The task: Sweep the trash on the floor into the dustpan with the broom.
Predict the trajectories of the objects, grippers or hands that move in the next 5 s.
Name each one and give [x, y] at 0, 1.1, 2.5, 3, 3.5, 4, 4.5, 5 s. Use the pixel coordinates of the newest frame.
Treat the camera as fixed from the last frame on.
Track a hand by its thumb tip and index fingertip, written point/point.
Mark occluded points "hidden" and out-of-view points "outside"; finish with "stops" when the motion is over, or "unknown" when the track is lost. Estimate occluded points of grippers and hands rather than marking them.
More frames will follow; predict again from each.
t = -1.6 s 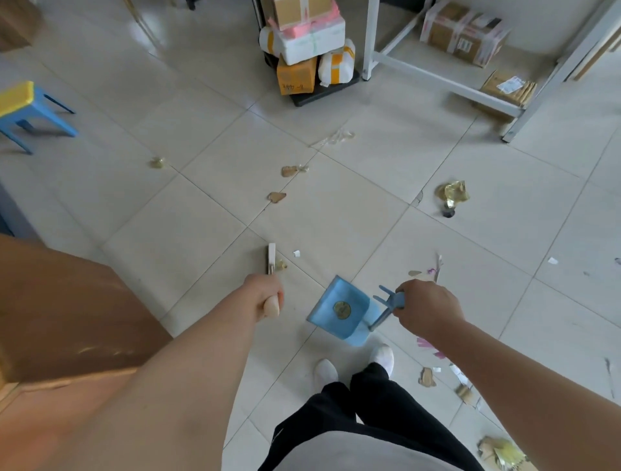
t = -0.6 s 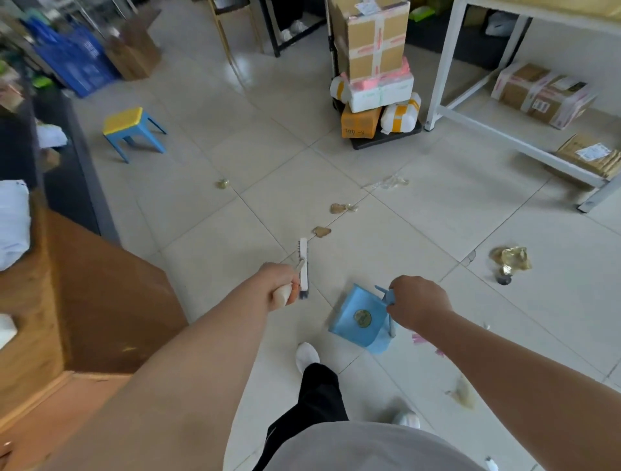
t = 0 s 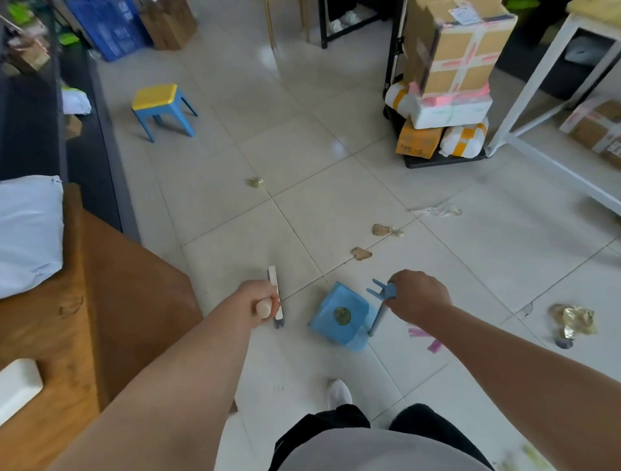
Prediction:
white broom: [274, 288] [248, 149] [279, 114] [338, 155] [396, 193] [412, 181] [389, 161] [434, 203]
blue dustpan: [344, 317] [302, 176] [296, 151] [338, 198] [384, 249] [368, 237] [365, 218] [391, 246]
small yellowish tape ball: [255, 182] [255, 182] [283, 117] [342, 158] [399, 198] [459, 280] stops
torn brown cardboard scrap: [380, 229] [380, 229] [380, 229] [380, 229] [410, 197] [470, 295] stops
left hand: [277, 302]/[277, 296] [252, 165]/[256, 157] [272, 133]/[274, 135] [323, 173]/[326, 176] [381, 219]/[388, 224] [394, 190]/[397, 188] [367, 173]/[372, 176] [413, 202]/[414, 202]
right hand: [391, 297]/[392, 297] [330, 157]/[331, 159] [328, 154]/[329, 155] [374, 207]/[376, 210] [415, 271]/[418, 274] [402, 260]/[402, 265] [381, 255]/[378, 260] [425, 279]/[424, 282]

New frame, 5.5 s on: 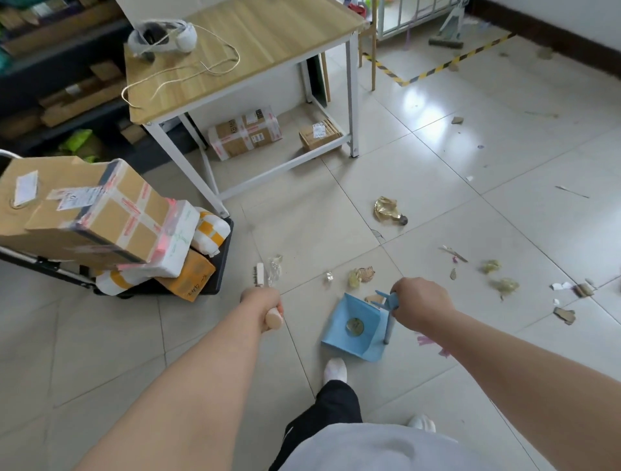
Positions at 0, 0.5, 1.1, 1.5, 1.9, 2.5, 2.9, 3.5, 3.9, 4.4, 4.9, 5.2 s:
white broom: [260, 281] [266, 243] [390, 246] [478, 260] [445, 258] [395, 198] [335, 174] [432, 154] [492, 130] [413, 88] [423, 85] [487, 67]
blue dustpan: [356, 327] [333, 294] [415, 325] [493, 339] [499, 346] [430, 277] [397, 230] [446, 200] [468, 178] [447, 130] [454, 109] [480, 99]
torn brown cardboard scrap: [366, 274] [366, 274] [384, 268] hidden hidden hidden hidden hidden hidden hidden hidden hidden
torn brown cardboard scrap: [374, 300] [374, 300] [419, 280] [452, 266] stops
clear plastic wrapper: [275, 269] [274, 242] [398, 245] [510, 248] [459, 255] stops
crumpled gold tape wad: [387, 210] [387, 210] [387, 210] [387, 210] [387, 210] [387, 210] [387, 210] [411, 198] [493, 206] [515, 197] [515, 197] hidden
left hand: [277, 312]/[279, 308] [267, 269]/[273, 265] [403, 277]/[414, 273] [466, 276]/[471, 275] [444, 285]/[454, 283] [383, 218]/[390, 213] [334, 194]/[339, 192] [435, 178]/[440, 175] [479, 146]/[483, 139] [403, 101]/[408, 97] [420, 98]/[421, 104] [472, 79]/[476, 76]
right hand: [401, 302]/[398, 298] [391, 295]/[387, 290] [483, 335]/[480, 334] [570, 368]/[558, 356] [574, 379]/[567, 368] [490, 276]/[495, 277] [450, 233]/[452, 236] [496, 203]/[496, 204] [513, 178]/[513, 180] [485, 129]/[484, 131] [494, 110]/[494, 113] [524, 95]/[521, 100]

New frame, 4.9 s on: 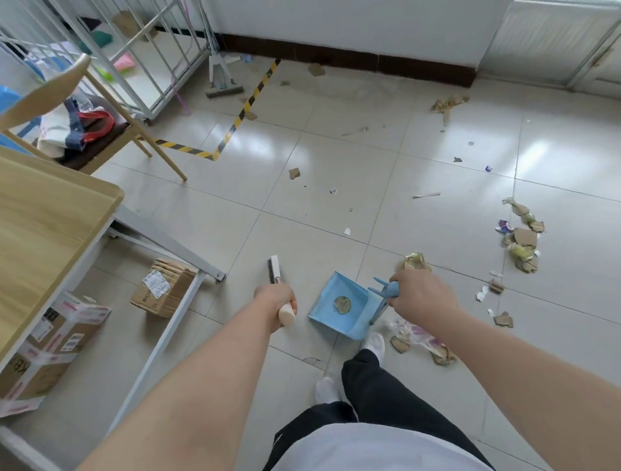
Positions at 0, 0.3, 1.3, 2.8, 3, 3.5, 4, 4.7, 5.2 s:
white broom: [277, 276] [339, 222] [255, 153] [236, 86] [244, 91] [313, 75] [265, 43] [206, 36] [236, 10]
blue dustpan: [344, 306] [364, 274] [309, 185] [289, 125] [287, 122] [302, 117] [306, 96] [261, 54] [262, 34]
small square cardboard scrap: [294, 174] [294, 174] [294, 174] [294, 174] [294, 174] [327, 73] [397, 174] stops
left hand: [288, 305]/[291, 297] [333, 245]/[336, 242] [254, 173]/[258, 176] [234, 99]/[238, 104] [245, 105]/[249, 110] [302, 92]/[304, 87] [260, 59]/[263, 59] [210, 48]/[213, 44] [232, 23]/[234, 22]
right hand: [396, 295]/[394, 291] [412, 254]/[409, 253] [356, 186]/[354, 184] [327, 117]/[327, 119] [332, 121]/[330, 123] [344, 115]/[342, 117] [336, 81]/[334, 84] [287, 50]/[287, 49] [292, 26]/[287, 26]

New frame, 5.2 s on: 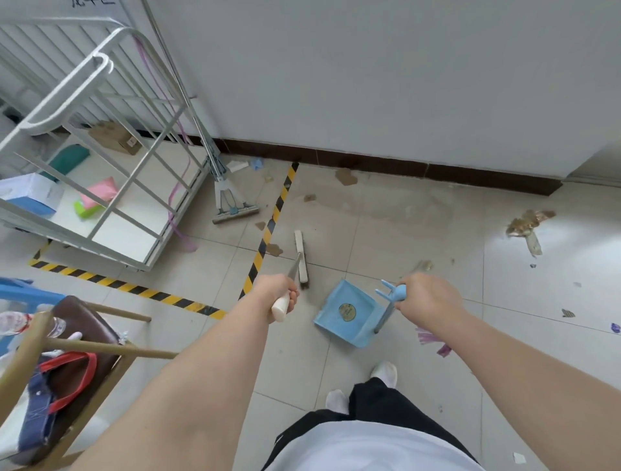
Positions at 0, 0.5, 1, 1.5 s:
white broom: [296, 266] [233, 240] [217, 198] [269, 199]
blue dustpan: [349, 313] [327, 259] [285, 230] [301, 238]
small brown cardboard scrap: [274, 250] [274, 250] [274, 250] [301, 254]
left hand: [293, 291]/[295, 292] [238, 258]/[239, 258] [221, 219]/[224, 218] [264, 224]/[266, 223]
right hand: [406, 305]/[397, 305] [375, 249]/[367, 250] [335, 230]/[332, 227] [348, 246]/[345, 244]

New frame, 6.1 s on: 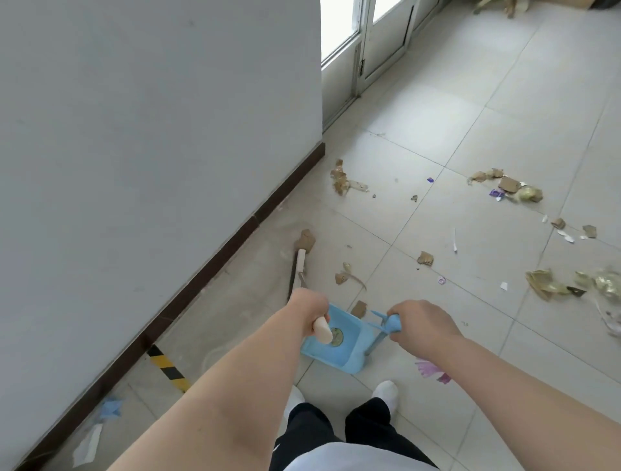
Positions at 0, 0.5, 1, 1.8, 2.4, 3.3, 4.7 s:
white broom: [300, 278] [339, 269] [396, 280] [357, 230] [349, 187] [363, 128] [448, 152]
blue dustpan: [340, 339] [388, 335] [459, 359] [434, 314] [388, 238] [410, 194] [419, 247]
large brown cardboard scrap: [305, 240] [340, 229] [340, 229] [340, 229] [353, 203] [429, 163] [429, 163]
twisted brown tape strip: [342, 180] [342, 180] [342, 180] [342, 180] [342, 180] [346, 175] [481, 235]
left hand: [321, 310]/[326, 307] [329, 301]/[335, 297] [413, 312]/[418, 308] [352, 255]/[359, 251] [353, 212]/[357, 210] [356, 149]/[356, 151] [429, 169]/[435, 169]
right hand: [397, 327]/[390, 323] [443, 324]/[432, 321] [533, 354]/[521, 349] [503, 312]/[493, 305] [441, 254]/[439, 249] [457, 207]/[455, 204] [451, 287]/[450, 285]

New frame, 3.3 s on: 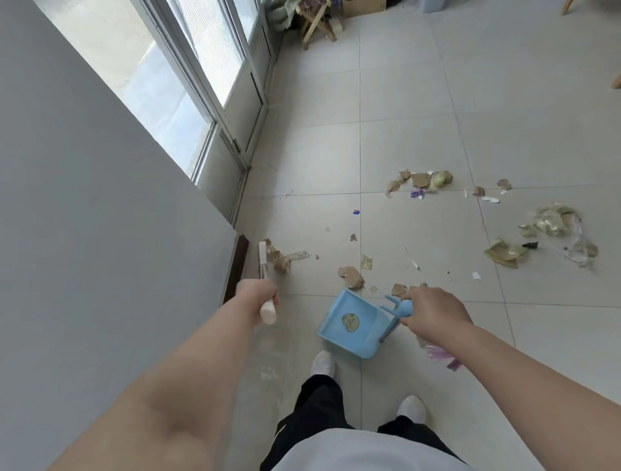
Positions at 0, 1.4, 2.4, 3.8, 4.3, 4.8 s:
white broom: [264, 269] [363, 264] [477, 381] [530, 283] outside [596, 236]
blue dustpan: [353, 323] [399, 393] outside [522, 367] [620, 411] outside
crumpled gold tape wad: [506, 253] [506, 253] [506, 253] [506, 253] [506, 253] outside
large brown cardboard scrap: [351, 278] [351, 278] [351, 278] [523, 246] [587, 263] hidden
twisted brown tape strip: [278, 257] [428, 246] [428, 246] [428, 246] [428, 246] hidden
left hand: [270, 299]/[271, 294] [355, 289]/[362, 288] [442, 365]/[443, 365] [496, 283]/[498, 284] [586, 335]/[583, 335] [560, 246]/[568, 243]
right hand: [408, 317]/[403, 311] [463, 441]/[460, 432] outside [602, 454]/[595, 441] outside outside

